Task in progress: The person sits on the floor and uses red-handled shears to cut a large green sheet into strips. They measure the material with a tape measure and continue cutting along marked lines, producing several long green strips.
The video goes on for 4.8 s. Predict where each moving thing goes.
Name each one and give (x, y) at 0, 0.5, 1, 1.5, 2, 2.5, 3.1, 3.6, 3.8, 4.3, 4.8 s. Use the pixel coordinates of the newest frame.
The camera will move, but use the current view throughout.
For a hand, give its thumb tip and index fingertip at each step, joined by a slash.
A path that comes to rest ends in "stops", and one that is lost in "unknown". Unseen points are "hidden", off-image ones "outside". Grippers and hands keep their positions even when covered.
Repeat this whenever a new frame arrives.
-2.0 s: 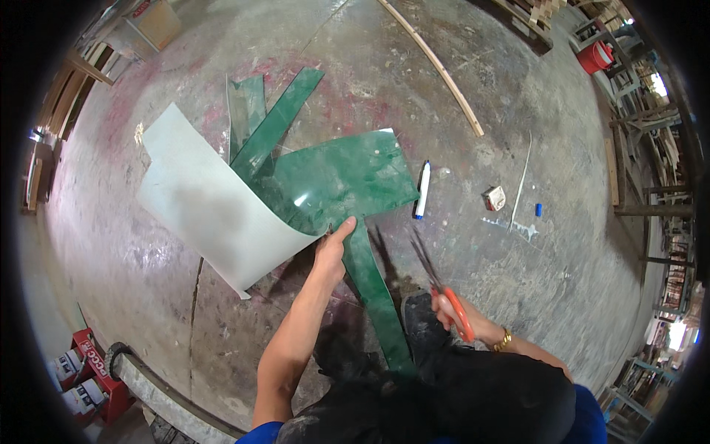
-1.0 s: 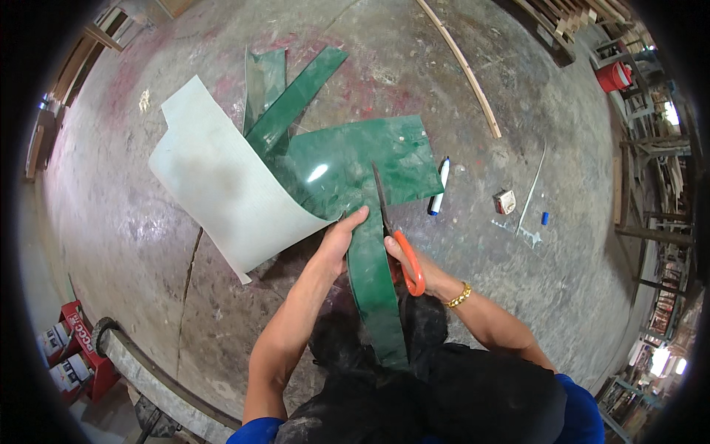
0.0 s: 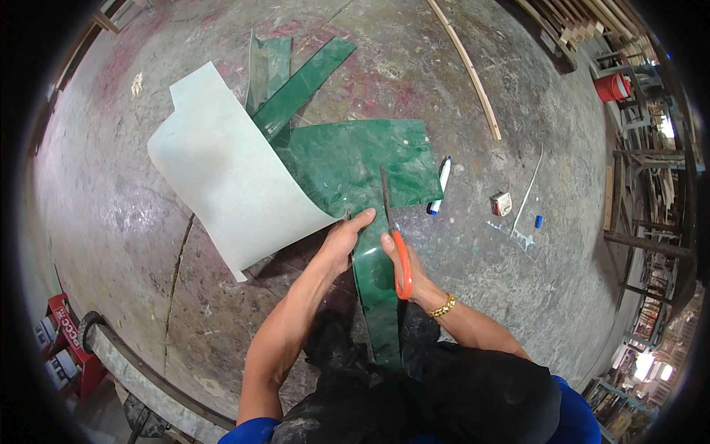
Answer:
orange-handled shears: (394, 235) (393, 237) (399, 249) (464, 307) (368, 278) (362, 236) (361, 239) (374, 292) (461, 263) (407, 140) (358, 239)
large green sheet with white backing: (311, 180) (309, 180) (307, 181) (307, 173) (306, 169) (308, 175) (310, 172) (296, 154) (310, 153) (304, 154) (283, 193)
long green strip: (378, 293) (378, 295) (377, 295) (377, 298) (377, 298) (377, 298) (377, 298) (377, 298) (377, 298) (398, 298) (331, 361)
left hand: (372, 209)/(375, 208) (373, 210)/(375, 208) (368, 209)/(370, 209) (307, 243)/(286, 188) (306, 230)/(307, 193) (307, 224)/(314, 200) (312, 224)/(318, 203) (296, 207)/(306, 188) (328, 265)/(323, 237) (362, 194)/(362, 193) (304, 267)/(302, 265)
right hand: (384, 234)/(378, 252) (382, 236)/(381, 258) (398, 251)/(385, 267) (473, 319)/(449, 324) (355, 277)/(353, 296) (347, 239)/(352, 259) (347, 258)/(353, 248) (375, 286)/(362, 310) (454, 288)/(448, 283) (398, 157)/(400, 135) (355, 262)/(351, 246)

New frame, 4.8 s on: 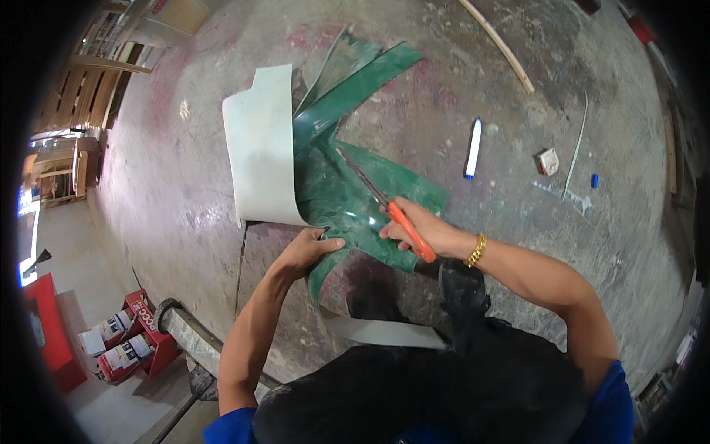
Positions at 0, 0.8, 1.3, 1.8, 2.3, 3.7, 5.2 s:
orange-handled shears: (389, 209) (446, 291) (445, 289) (445, 286) (434, 284) (502, 274) (524, 241)
large green sheet with white backing: (315, 175) (341, 196) (341, 198) (340, 195) (342, 192) (346, 151) (318, 132)
long green strip: (326, 313) (336, 331) (335, 327) (336, 326) (335, 329) (373, 290) (309, 267)
left hand: (343, 240)/(345, 238) (366, 262)/(368, 258) (367, 261)/(369, 256) (365, 261)/(367, 258) (364, 258)/(366, 253) (394, 190)/(396, 189) (337, 251)/(329, 245)
right hand: (385, 231)/(386, 216) (444, 289)/(444, 309) (448, 279)/(433, 305) (450, 276)/(436, 305) (434, 269)/(426, 301) (492, 278)/(509, 264) (545, 167)/(544, 145)

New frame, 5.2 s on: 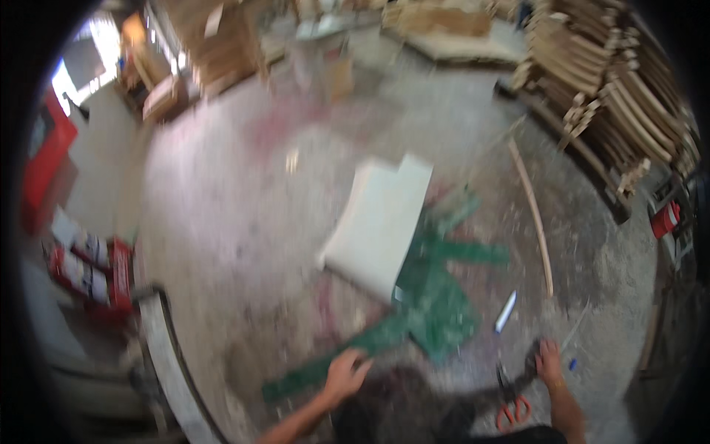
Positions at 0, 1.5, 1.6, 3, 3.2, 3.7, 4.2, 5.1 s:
orange-handled shears: (509, 400) (509, 400) (509, 400) (509, 400) (509, 400) (509, 400) (504, 400) (439, 415)
large green sheet with white backing: (406, 266) (406, 266) (406, 266) (406, 266) (406, 266) (406, 266) (399, 277) (405, 324)
long green strip: (324, 366) (324, 366) (324, 366) (324, 366) (324, 366) (324, 366) (306, 378) (337, 407)
small tape measure: (540, 351) (373, 341) (373, 341) (410, 300) (414, 318) (540, 368) (555, 356) (555, 356)
left hand: (371, 363)/(365, 356) (259, 386)/(259, 384) (259, 386)/(258, 384) (252, 385)/(247, 379) (268, 395)/(261, 381) (391, 340)/(384, 309) (400, 342)/(379, 318) (392, 368)/(388, 361)
right hand: (536, 352)/(541, 337) (370, 345)/(376, 343) (369, 345)/(375, 343) (406, 305)/(410, 301) (414, 328)/(407, 316) (529, 368)/(540, 350) (500, 416)/(512, 399) (439, 414)/(446, 437)

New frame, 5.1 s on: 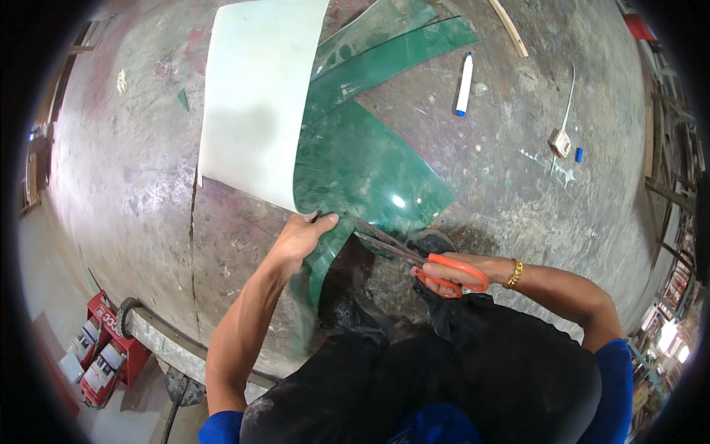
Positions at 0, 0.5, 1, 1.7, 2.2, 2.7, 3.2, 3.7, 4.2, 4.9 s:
orange-handled shears: (424, 263) (385, 259) (372, 245) (386, 236) (373, 222) (365, 221) (365, 224) (363, 221) (362, 223) (353, 232)
large green sheet with white backing: (313, 153) (306, 152) (294, 148) (292, 150) (288, 145) (291, 149) (289, 154) (289, 154) (289, 152) (286, 162)
left hand: (333, 218)/(328, 206) (329, 218)/(330, 209) (327, 218)/(329, 216) (332, 214)/(332, 204) (332, 217)/(332, 204) (332, 214)/(333, 202) (333, 219)/(339, 219) (331, 219)/(338, 217) (326, 219)/(333, 219) (328, 236)/(332, 230)
right hand: (423, 265)/(446, 290) (396, 245)/(371, 281) (376, 239)/(385, 275) (376, 249)/(398, 257) (368, 229)/(401, 247) (361, 230)/(397, 244) (359, 229)/(390, 246) (354, 227)/(383, 240) (354, 229)/(367, 246) (351, 225)/(369, 247)

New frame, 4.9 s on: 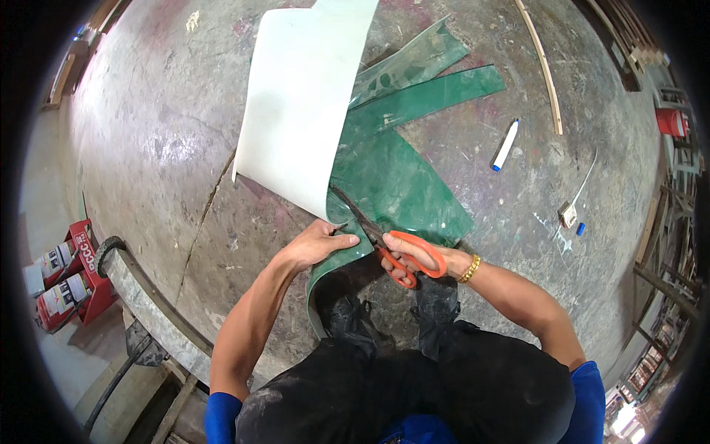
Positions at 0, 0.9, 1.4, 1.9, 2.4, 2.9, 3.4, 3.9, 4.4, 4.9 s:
orange-handled shears: (383, 242) (441, 278) (421, 311) (456, 288) (382, 281) (378, 282) (380, 281) (382, 287) (386, 289) (390, 290)
long green strip: (314, 289) (350, 306) (363, 344) (355, 328) (303, 275) (302, 281) (304, 279) (303, 283) (301, 283) (298, 286)
left hand: (357, 239)/(359, 236) (356, 289)/(353, 282) (364, 338)/(377, 317) (363, 319)/(358, 312) (280, 267)/(284, 261) (273, 277)/(279, 267) (274, 276)/(280, 265) (275, 274)/(279, 267) (267, 275)/(275, 268) (270, 275)/(271, 265)
right hand: (385, 235)/(390, 261) (431, 323)/(424, 258) (429, 357)/(415, 269) (452, 340)/(429, 250) (391, 338)/(355, 246) (404, 343)/(346, 247) (404, 345)/(347, 241) (396, 346)/(355, 247) (420, 352)/(351, 251) (401, 348)/(357, 256)

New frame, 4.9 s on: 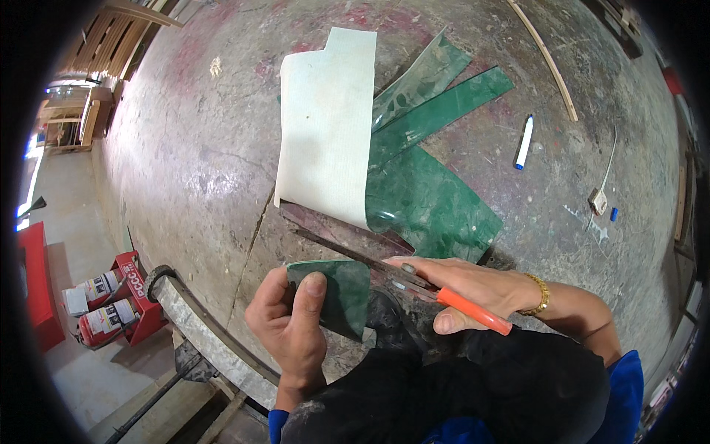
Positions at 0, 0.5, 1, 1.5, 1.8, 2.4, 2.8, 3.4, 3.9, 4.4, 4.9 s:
orange-handled shears: (419, 285) (413, 275) (401, 279) (396, 276) (397, 278) (431, 289) (447, 293) (488, 203) (484, 198) (497, 209) (457, 264)
long green strip: (343, 297) (343, 286) (353, 282) (356, 278) (352, 281) (357, 303) (366, 314) (267, 198) (262, 240) (273, 252) (375, 272)
left hand: (312, 275)/(313, 269) (308, 274)/(305, 267) (318, 269)/(318, 266) (321, 266)/(320, 267) (314, 269)/(314, 266) (323, 281)/(320, 271) (335, 287)/(334, 280) (144, 183)/(153, 159) (175, 269)/(161, 271) (343, 251)/(338, 232) (382, 241)/(385, 236)
right hand: (430, 336)/(390, 260) (438, 324)/(392, 254) (407, 333)/(377, 247) (395, 327)/(373, 254) (397, 328)/(376, 260) (442, 339)/(411, 276) (465, 341)/(433, 283) (491, 218)/(490, 181) (488, 216)/(489, 183) (492, 233)/(498, 195) (460, 298)/(435, 240)

